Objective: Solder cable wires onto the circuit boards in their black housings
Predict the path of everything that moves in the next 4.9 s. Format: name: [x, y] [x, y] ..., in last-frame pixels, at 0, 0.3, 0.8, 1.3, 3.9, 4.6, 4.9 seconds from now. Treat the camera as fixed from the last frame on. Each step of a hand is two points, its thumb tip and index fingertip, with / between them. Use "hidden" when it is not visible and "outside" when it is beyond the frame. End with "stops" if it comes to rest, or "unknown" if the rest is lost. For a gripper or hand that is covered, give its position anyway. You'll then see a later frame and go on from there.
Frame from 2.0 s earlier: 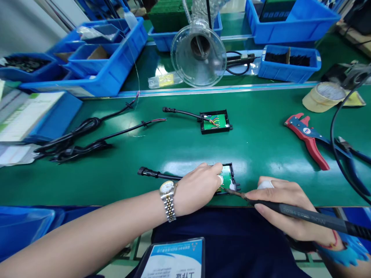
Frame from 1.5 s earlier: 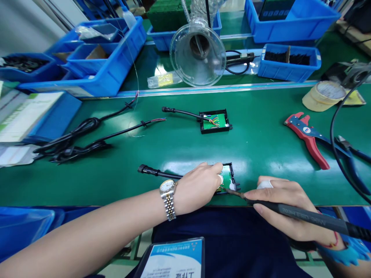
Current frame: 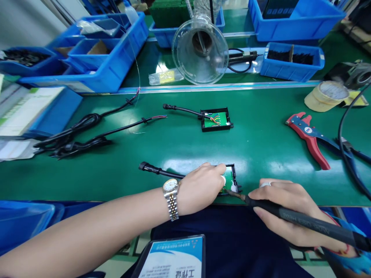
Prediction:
soldering iron: [284, 212] [285, 214] [287, 212] [291, 201] outside outside outside
right hand: [260, 205]/[252, 204] [261, 205]/[256, 207] [263, 203]/[256, 203] [268, 202]/[255, 199] outside outside/[358, 79] [320, 99]/[310, 100]

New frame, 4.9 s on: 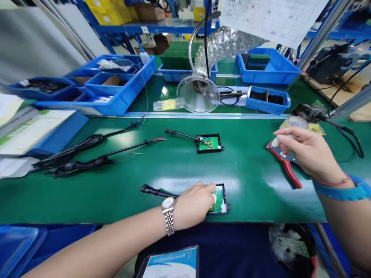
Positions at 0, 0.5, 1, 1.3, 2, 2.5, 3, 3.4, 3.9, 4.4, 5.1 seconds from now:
circuit board in black housing with short cable: [215, 199] [209, 208] [200, 205] [209, 200] [214, 202] [214, 201] [216, 200] [215, 200] stops
left hand: [208, 200]/[204, 209] [196, 231]/[207, 220] [199, 229]/[209, 218] [206, 223]/[208, 216] [222, 222]/[219, 191] [223, 222]/[219, 190] [222, 216]/[224, 196] [220, 221]/[220, 195] [217, 219]/[214, 193] [215, 215]/[217, 193] [212, 218]/[212, 190]
right hand: [278, 137]/[274, 136] [190, 195]/[188, 199] [195, 193]/[183, 187] [251, 196]/[246, 186] [236, 200]/[233, 199] [236, 203]/[231, 199] [237, 205]/[232, 208] [235, 200]/[231, 200] stops

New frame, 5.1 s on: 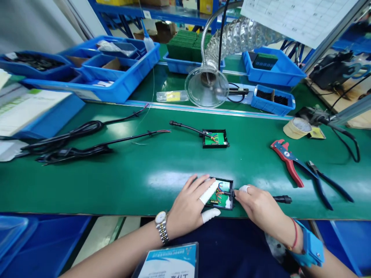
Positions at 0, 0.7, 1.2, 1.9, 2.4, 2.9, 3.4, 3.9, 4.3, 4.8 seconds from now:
circuit board in black housing with short cable: [220, 194] [218, 193] [214, 173] [208, 160] stops
circuit board in black housing with short cable: [214, 138] [214, 138] [214, 137] [224, 196] [219, 209] [219, 201] stops
left hand: [219, 213]/[219, 185] [214, 211]/[213, 186] [215, 187]/[219, 172] [211, 220]/[201, 180] [217, 219]/[218, 185] [216, 218]/[219, 192] [216, 218]/[219, 190] [228, 201]/[228, 198] [224, 196]/[222, 201] [224, 197]/[224, 199]
right hand: [240, 195]/[236, 196] [237, 166]/[230, 159] [220, 143]/[218, 141] [233, 213]/[232, 217] [222, 204]/[213, 194] [249, 194]/[246, 186] [243, 198]/[238, 192] [241, 199]/[237, 195] [239, 202]/[230, 196] [235, 199]/[229, 194]

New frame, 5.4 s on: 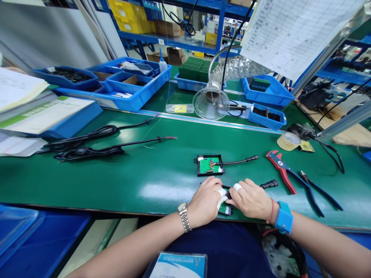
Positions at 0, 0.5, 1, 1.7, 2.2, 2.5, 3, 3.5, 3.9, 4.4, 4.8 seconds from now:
left hand: [222, 199]/[222, 202] [222, 198]/[224, 200] [219, 198]/[224, 201] [226, 212]/[227, 187] [222, 213]/[226, 196] [222, 212]/[226, 201] [212, 218]/[216, 188] [219, 210]/[220, 196] [210, 212]/[212, 185] [220, 210]/[220, 193] [208, 209]/[210, 190]
right hand: [227, 202]/[233, 195] [231, 201]/[232, 194] [229, 195]/[238, 205] [235, 196]/[231, 196] [239, 203]/[234, 206] [235, 204]/[233, 206] [238, 198]/[232, 188] [234, 206]/[228, 193] [236, 206]/[228, 192] stops

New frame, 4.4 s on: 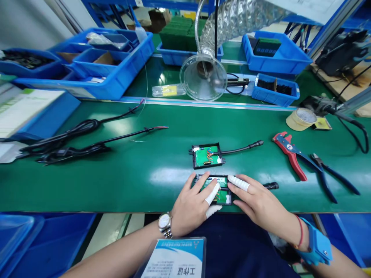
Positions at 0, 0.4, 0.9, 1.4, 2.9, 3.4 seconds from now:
circuit board in black housing with short cable: [207, 155] [207, 155] [207, 155] [207, 155] [218, 143] [214, 179]
circuit board in black housing with short cable: [216, 190] [215, 190] [214, 189] [207, 179] [201, 158] [209, 154]
left hand: [221, 204]/[220, 185] [207, 204]/[208, 185] [208, 204]/[208, 197] [204, 195]/[203, 189] [188, 160]/[192, 154] [204, 146]/[212, 145]
right hand: [237, 198]/[228, 185] [240, 199]/[230, 184] [238, 194]/[231, 180] [242, 176]/[229, 166] [232, 147]/[221, 139] [226, 205]/[212, 192]

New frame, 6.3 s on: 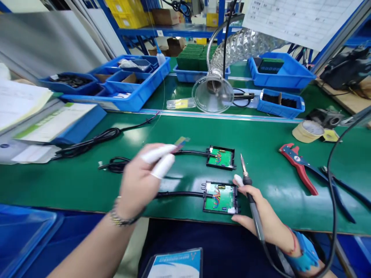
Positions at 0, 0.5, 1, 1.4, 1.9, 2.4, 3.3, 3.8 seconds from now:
soldering iron: [251, 197] [256, 182] [253, 183] [254, 185] [253, 188] [289, 201] [254, 221] [263, 194]
bundled black cable with stripped wires: hidden [146, 177] [143, 181] [141, 185] [140, 185] [144, 182] [140, 189] [141, 187]
right hand: [236, 213]/[240, 189] [230, 182]/[238, 168] [225, 177]/[234, 163] [224, 177]/[232, 161] [224, 179]/[233, 163] [243, 177]/[252, 164] [228, 195]/[225, 190] [234, 180]/[238, 166]

